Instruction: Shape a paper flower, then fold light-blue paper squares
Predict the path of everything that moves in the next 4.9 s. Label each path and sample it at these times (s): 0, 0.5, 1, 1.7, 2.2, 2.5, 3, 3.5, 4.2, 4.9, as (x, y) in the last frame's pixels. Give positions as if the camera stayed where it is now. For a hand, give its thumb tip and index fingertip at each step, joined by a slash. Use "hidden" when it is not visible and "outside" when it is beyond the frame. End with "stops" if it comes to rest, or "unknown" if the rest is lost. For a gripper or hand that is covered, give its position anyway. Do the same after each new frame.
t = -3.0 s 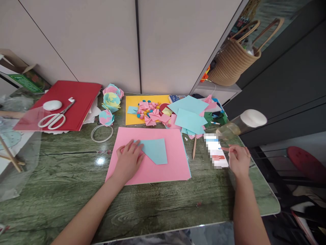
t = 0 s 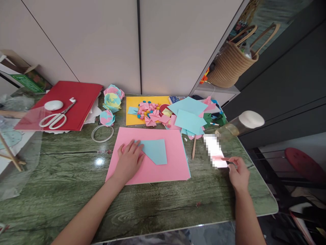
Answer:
light-blue paper square: (156, 150) (156, 150) (159, 153) (160, 151) (151, 155) stops

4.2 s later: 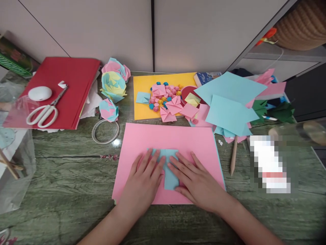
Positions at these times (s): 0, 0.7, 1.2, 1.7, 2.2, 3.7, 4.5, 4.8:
light-blue paper square: (168, 165) (169, 168) (169, 171) (169, 173) (168, 172) (169, 167) (169, 169) (168, 172)
right hand: (177, 188)/(168, 166) (179, 183)/(169, 166) (179, 183)/(169, 167) (179, 182)/(169, 166) (179, 181)/(169, 166) (178, 179)/(174, 157) (179, 185)/(170, 170) (180, 184)/(170, 169)

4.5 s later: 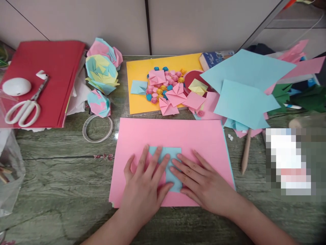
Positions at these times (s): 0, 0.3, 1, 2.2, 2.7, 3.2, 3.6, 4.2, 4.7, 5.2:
right hand: (183, 188)/(171, 171) (183, 186)/(171, 170) (182, 179)/(175, 160) (181, 177)/(176, 156) (182, 179)/(176, 161) (182, 179)/(177, 167) (183, 181)/(173, 167) (180, 182)/(170, 166) (180, 182)/(168, 167) (178, 185)/(168, 168)

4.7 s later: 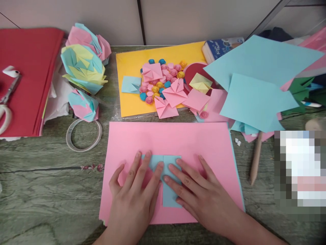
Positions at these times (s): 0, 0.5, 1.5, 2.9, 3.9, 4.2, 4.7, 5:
light-blue paper square: (167, 176) (167, 176) (170, 182) (170, 185) stops
right hand: (180, 197)/(166, 180) (177, 200)/(166, 181) (184, 191)/(170, 176) (182, 212)/(172, 181) (181, 205)/(179, 170) (182, 203)/(180, 169) (185, 189)/(186, 165) (188, 182)/(190, 161)

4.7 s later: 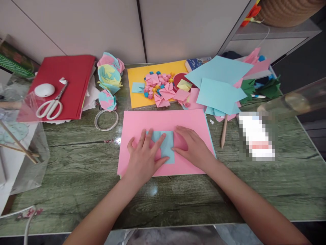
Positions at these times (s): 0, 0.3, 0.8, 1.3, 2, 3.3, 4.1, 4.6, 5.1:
light-blue paper square: (166, 146) (165, 146) (165, 146) (165, 146) (165, 149) (163, 141) (164, 158) (173, 165) (174, 165)
right hand: (175, 147)/(174, 129) (177, 143)/(176, 126) (175, 144)/(176, 127) (176, 129)/(175, 117) (176, 145)/(169, 140) (178, 146)/(172, 137) (172, 156)/(172, 153) (175, 168)/(178, 158) (188, 150)/(180, 151)

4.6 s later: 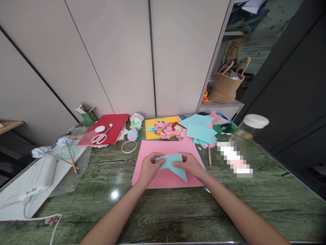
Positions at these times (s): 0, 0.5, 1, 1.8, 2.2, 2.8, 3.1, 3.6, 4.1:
light-blue paper square: (174, 165) (174, 165) (175, 166) (176, 167) (179, 175) (177, 177) (177, 177) (178, 184) (173, 174)
left hand: (165, 160)/(164, 156) (164, 159)/(163, 155) (164, 158)/(162, 155) (167, 161)/(165, 156) (171, 163)/(172, 164) (168, 167)/(169, 159) (168, 167)/(171, 161) (173, 172)/(175, 168) (167, 163)/(167, 156)
right hand: (174, 163)/(176, 161) (180, 151)/(177, 156) (181, 152)/(177, 156) (179, 160)/(176, 156) (173, 168)/(172, 168) (175, 160)/(175, 165) (175, 160)/(175, 164) (176, 165)/(175, 167) (184, 158)/(187, 161)

